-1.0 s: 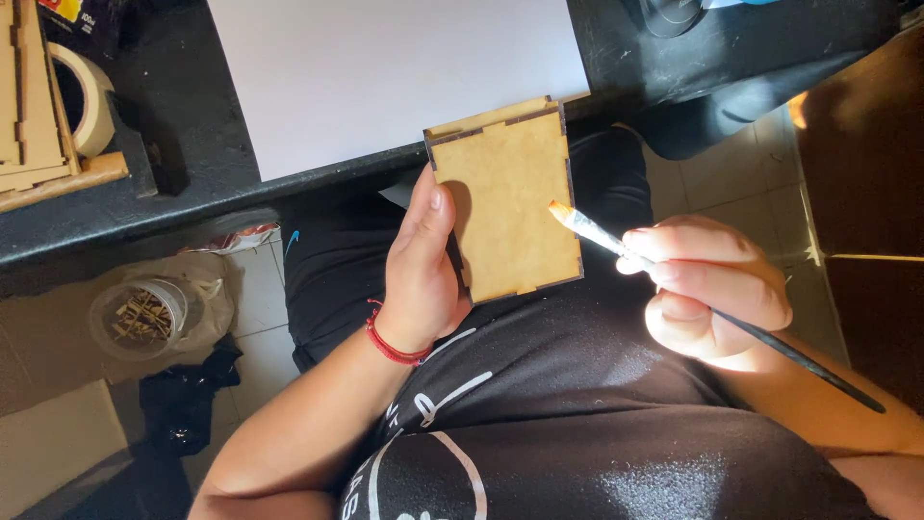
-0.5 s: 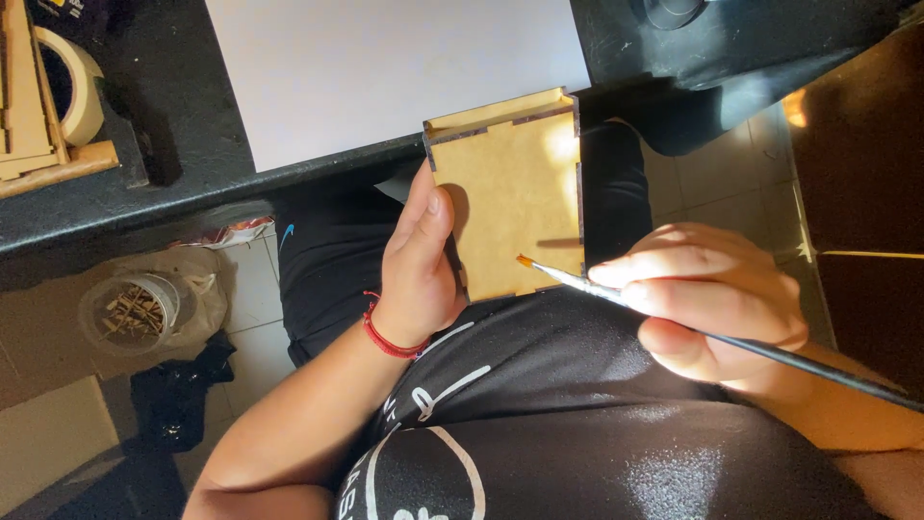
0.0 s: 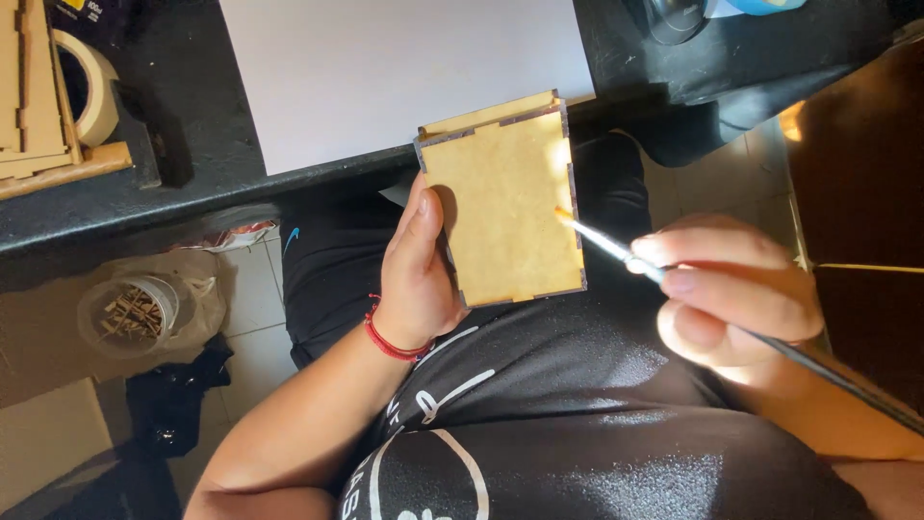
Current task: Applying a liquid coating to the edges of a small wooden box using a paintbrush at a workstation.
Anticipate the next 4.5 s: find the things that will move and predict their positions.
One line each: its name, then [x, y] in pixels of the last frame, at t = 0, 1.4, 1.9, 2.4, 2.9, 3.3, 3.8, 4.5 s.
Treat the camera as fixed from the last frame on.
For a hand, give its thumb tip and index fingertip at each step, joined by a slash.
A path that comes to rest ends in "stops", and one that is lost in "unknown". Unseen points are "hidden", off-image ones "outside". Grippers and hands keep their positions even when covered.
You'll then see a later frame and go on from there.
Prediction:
small wooden box: [504, 202] [463, 287] [438, 185] [445, 160] [425, 158] [412, 155] [356, 144] [440, 195]
dark-handled paintbrush: [736, 319] [703, 273] [684, 301] [705, 320] [684, 337] [693, 309] [621, 233] [648, 271]
left hand: [428, 197]/[467, 147] [402, 276]/[522, 188] [397, 194]/[462, 150] [398, 175]/[455, 151] [376, 184]/[436, 146] [356, 184]/[420, 133] [304, 178]/[367, 124] [448, 260]/[400, 187]
right hand: [695, 323]/[700, 281] [753, 286]/[706, 284] [672, 317]/[664, 288] [660, 300]/[640, 291] [639, 331]/[609, 300] [656, 292]/[626, 273] [594, 216]/[584, 211] [609, 239]/[593, 244]

